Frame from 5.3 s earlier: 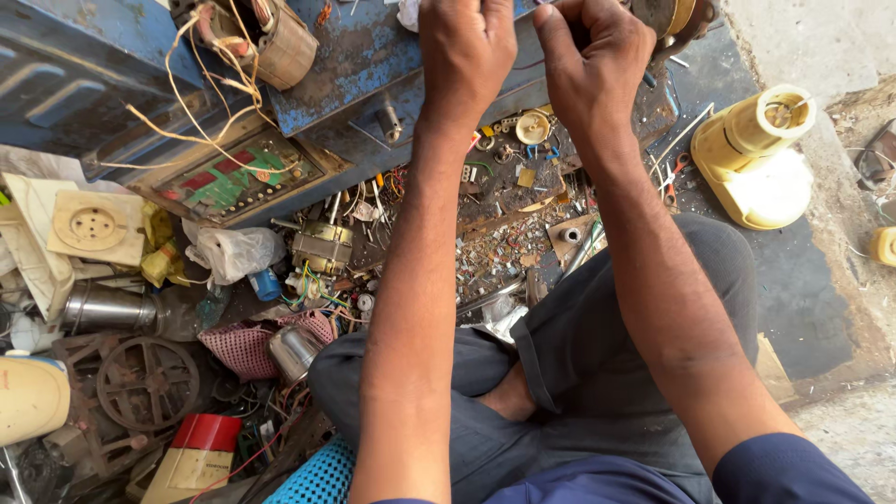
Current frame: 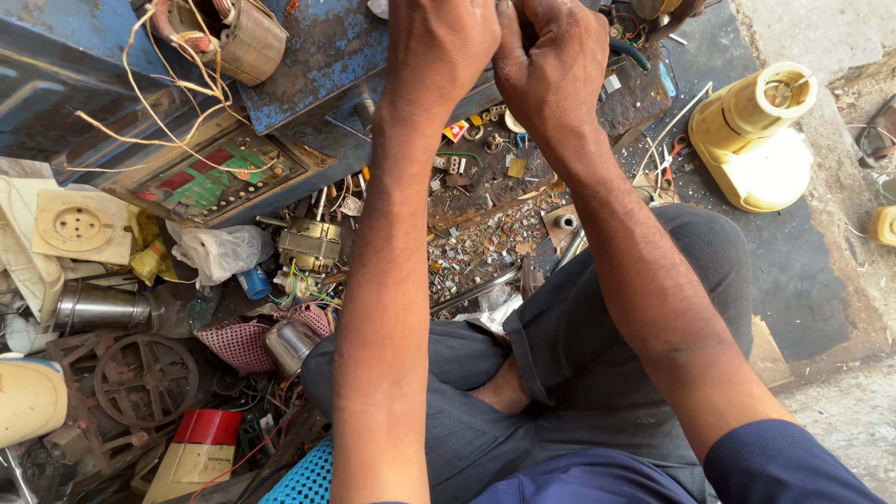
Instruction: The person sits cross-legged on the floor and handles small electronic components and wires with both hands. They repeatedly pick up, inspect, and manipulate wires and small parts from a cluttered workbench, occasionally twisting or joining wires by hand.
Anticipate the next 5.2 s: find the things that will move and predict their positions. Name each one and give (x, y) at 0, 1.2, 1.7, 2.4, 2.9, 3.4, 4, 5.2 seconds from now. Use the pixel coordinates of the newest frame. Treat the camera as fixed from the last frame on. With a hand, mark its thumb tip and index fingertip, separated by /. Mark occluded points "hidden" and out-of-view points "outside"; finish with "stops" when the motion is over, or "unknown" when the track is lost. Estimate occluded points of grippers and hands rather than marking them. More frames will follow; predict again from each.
white cylindrical capacitor with purple wires: hidden (532, 100) (534, 105) (529, 97) (539, 41) (582, 22) (569, 9) (556, 13)
small metal wire-stripping tool: hidden hidden hidden (395, 112) (431, 39) outside hidden hidden
right hand: (508, 1)/(514, 29) outside/(517, 26) outside/(518, 25) outside/(518, 25) (510, 62)/(523, 41) (546, 8)/(559, 12) outside/(551, 8) (526, 11)/(544, 21)

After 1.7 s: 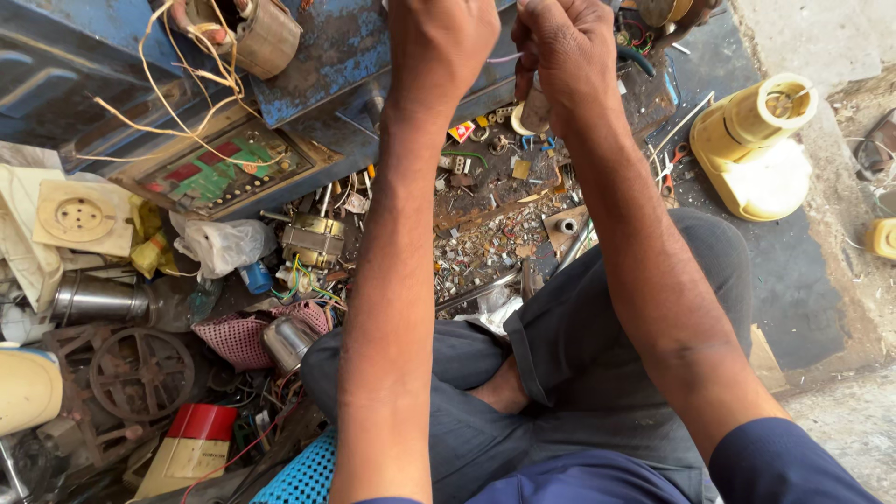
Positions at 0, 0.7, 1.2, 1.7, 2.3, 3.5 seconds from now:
white cylindrical capacitor with purple wires: (535, 109) (530, 101) (541, 46) (581, 30) (569, 17) (557, 20)
small metal wire-stripping tool: hidden (399, 113) (436, 43) outside hidden hidden
right hand: outside/(519, 31) outside/(520, 31) (513, 66)/(525, 46) (547, 16)/(560, 19) (542, 7)/(552, 15) (527, 18)/(544, 28)

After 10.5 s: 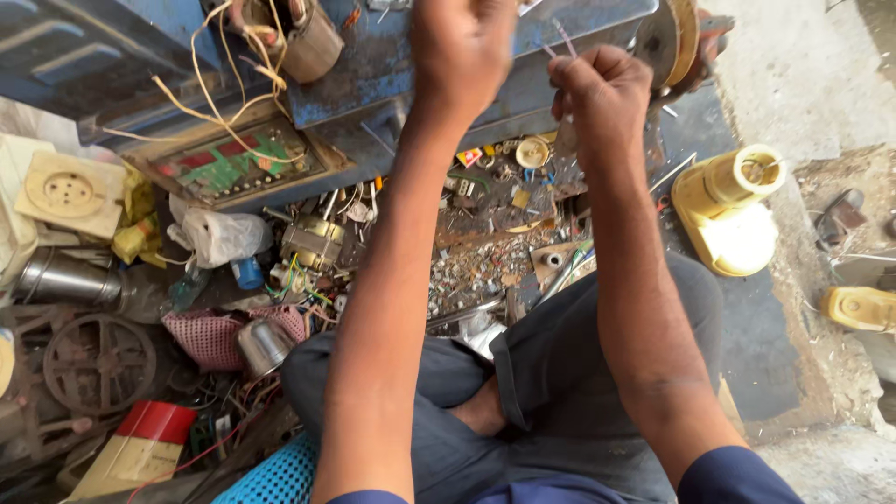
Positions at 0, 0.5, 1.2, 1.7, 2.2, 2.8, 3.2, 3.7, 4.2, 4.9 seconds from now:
white cylindrical capacitor with purple wires: (566, 134) (489, 188) (422, 248) (417, 236) (411, 225) hidden hidden hidden (431, 268) (381, 259)
left hand: outside (450, 144)/(454, 132) (404, 235)/(408, 227) (412, 248)/(412, 242) (414, 246)/(414, 242) (414, 248)/(407, 244) (416, 257)/(415, 252) (414, 247)/(415, 243) (423, 249)/(419, 243) (378, 231)/(377, 226)
right hand: (561, 59)/(565, 81) (467, 128)/(471, 146) (427, 235)/(426, 218) (428, 236)/(436, 233) (421, 251)/(417, 249) (424, 249)/(428, 239) (426, 262)/(427, 251) (428, 246)/(434, 235) (428, 246)/(431, 254) (738, 363)/(813, 357)

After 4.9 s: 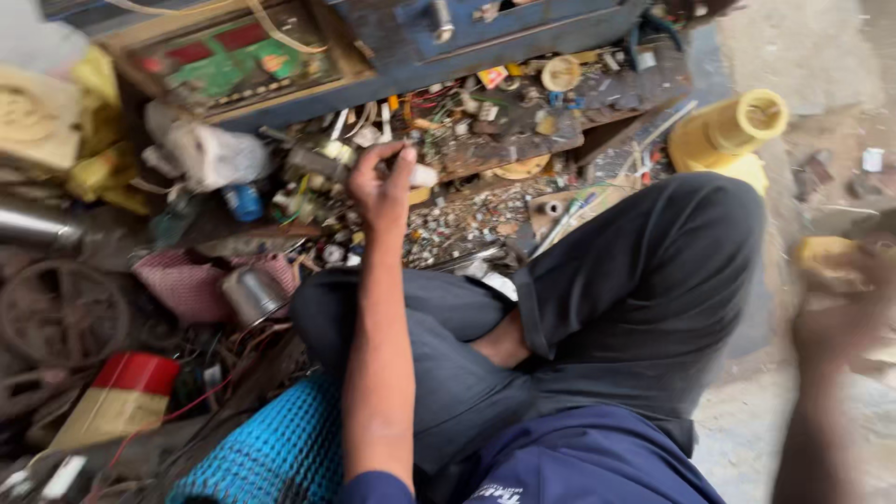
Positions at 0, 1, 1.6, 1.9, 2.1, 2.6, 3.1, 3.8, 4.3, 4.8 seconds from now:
white cylindrical capacitor with purple wires: (421, 175) (448, 104) stops
left hand: (410, 152)/(406, 147) (397, 145)/(367, 120) (422, 149)/(398, 111) (416, 148)/(406, 118) (413, 135)/(405, 119) (435, 140)/(428, 127) (435, 150)/(427, 134) (432, 150)/(420, 128) (428, 133)/(417, 115) (432, 133)/(421, 114)
right hand: (769, 269)/(842, 252) (682, 272)/(757, 240) (681, 264)/(756, 230) (677, 261)/(753, 227) (676, 258)/(753, 223) (669, 260)/(745, 227) outside outside outside (602, 372)/(637, 373)

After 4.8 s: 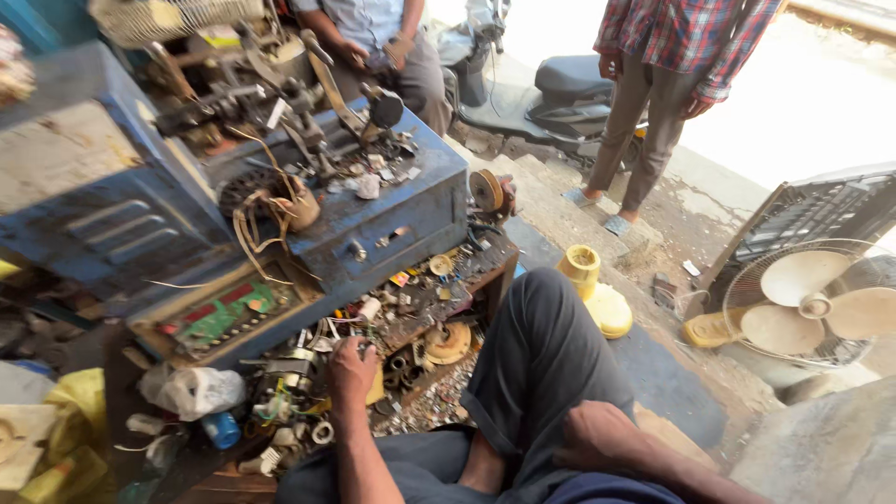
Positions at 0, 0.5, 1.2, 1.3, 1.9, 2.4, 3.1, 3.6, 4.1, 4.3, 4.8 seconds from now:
left hand: (372, 347)/(361, 339) (383, 359)/(375, 351) (383, 365)/(374, 358) (383, 365)/(373, 358) (386, 367)/(375, 359) (387, 365)/(376, 357) (386, 367)/(375, 358) (387, 368)/(376, 360) (388, 366)/(377, 358) (389, 366)/(379, 358) (389, 386)/(378, 379)
right hand: (564, 459)/(590, 448) (553, 452)/(582, 447) (550, 444)/(578, 444) (550, 444)/(578, 443) (531, 459)/(555, 456) (487, 484)/(494, 478) (486, 487)/(494, 478) (488, 488)/(495, 481) (492, 484)/(497, 478) (491, 486)/(497, 476) (463, 315)/(449, 331)

